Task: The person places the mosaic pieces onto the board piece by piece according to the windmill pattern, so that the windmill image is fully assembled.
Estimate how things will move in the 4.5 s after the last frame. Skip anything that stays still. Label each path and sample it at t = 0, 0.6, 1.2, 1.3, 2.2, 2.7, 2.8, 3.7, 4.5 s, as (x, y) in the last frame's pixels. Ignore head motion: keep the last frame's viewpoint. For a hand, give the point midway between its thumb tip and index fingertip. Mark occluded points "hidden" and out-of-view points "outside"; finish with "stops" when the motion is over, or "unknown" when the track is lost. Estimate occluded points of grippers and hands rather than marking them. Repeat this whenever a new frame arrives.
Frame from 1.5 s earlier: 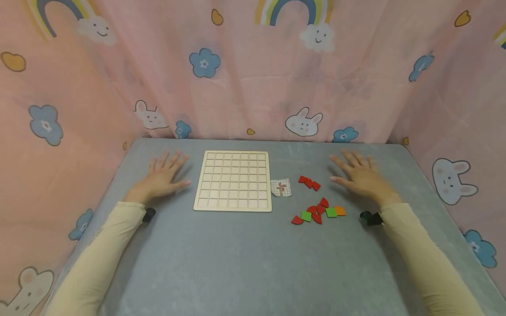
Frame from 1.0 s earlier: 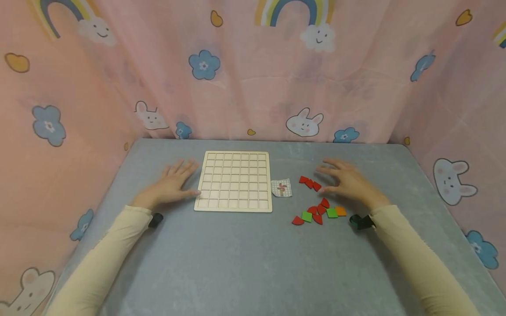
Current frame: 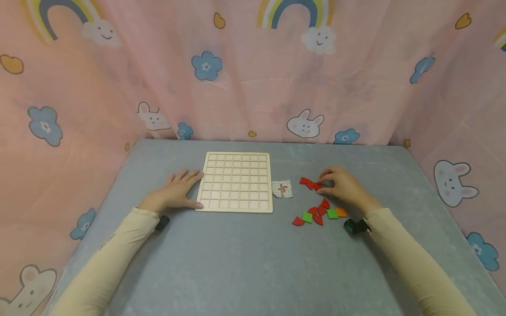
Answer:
red quarter-circle mosaic piece: (318, 186) (318, 184) (311, 179) (308, 178) (282, 169) (265, 166) (262, 166) (251, 171) (251, 172)
right hand: (325, 189) (325, 185) (318, 181) (316, 180) (289, 172) (272, 168) (269, 168) (258, 172) (256, 170)

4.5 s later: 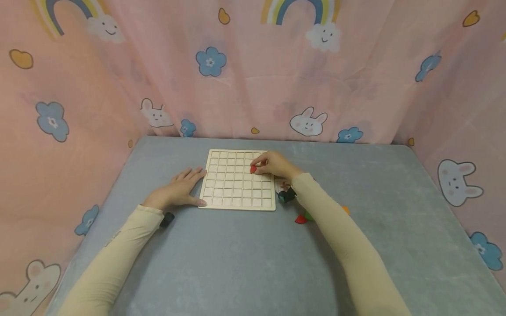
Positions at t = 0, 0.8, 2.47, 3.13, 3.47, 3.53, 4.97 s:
red quarter-circle mosaic piece: (254, 169) (250, 165) (240, 162) stops
right hand: (258, 168) (256, 164) (247, 161) (247, 162) (247, 161) (247, 161) (269, 162)

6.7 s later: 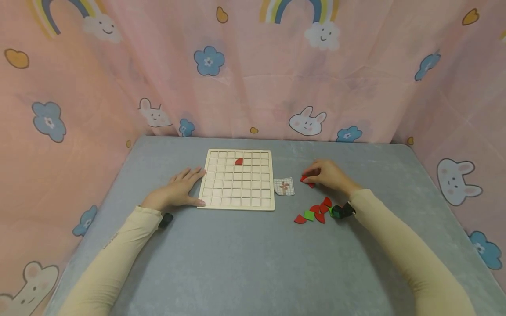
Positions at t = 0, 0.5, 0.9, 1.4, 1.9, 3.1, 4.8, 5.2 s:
red quarter-circle mosaic piece: (304, 178) (303, 177) (303, 178) (303, 178) (303, 177) (287, 171) (238, 167) (237, 168)
right hand: (309, 178) (308, 177) (309, 178) (310, 178) (310, 178) (294, 171) (245, 168) (245, 169)

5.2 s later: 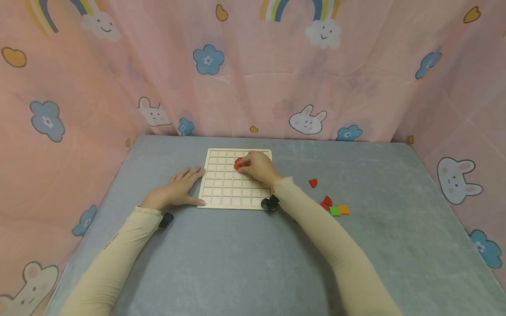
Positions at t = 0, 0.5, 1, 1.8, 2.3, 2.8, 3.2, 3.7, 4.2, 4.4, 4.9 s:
right hand: (245, 168) (246, 168) (246, 167) (246, 167) (246, 167) (246, 167) (253, 163) (286, 162) (318, 175) (324, 182) (323, 200)

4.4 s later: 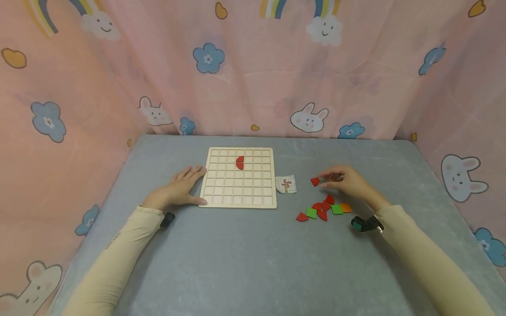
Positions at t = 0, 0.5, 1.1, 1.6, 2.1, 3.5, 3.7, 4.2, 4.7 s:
red quarter-circle mosaic piece: (317, 206) (317, 206) (318, 206) (318, 206) (318, 206) (307, 190) (301, 187) (287, 177) (270, 168)
right hand: (326, 181) (325, 199) (325, 207) (326, 208) (326, 208) (314, 192) (310, 189) (295, 178) (278, 168)

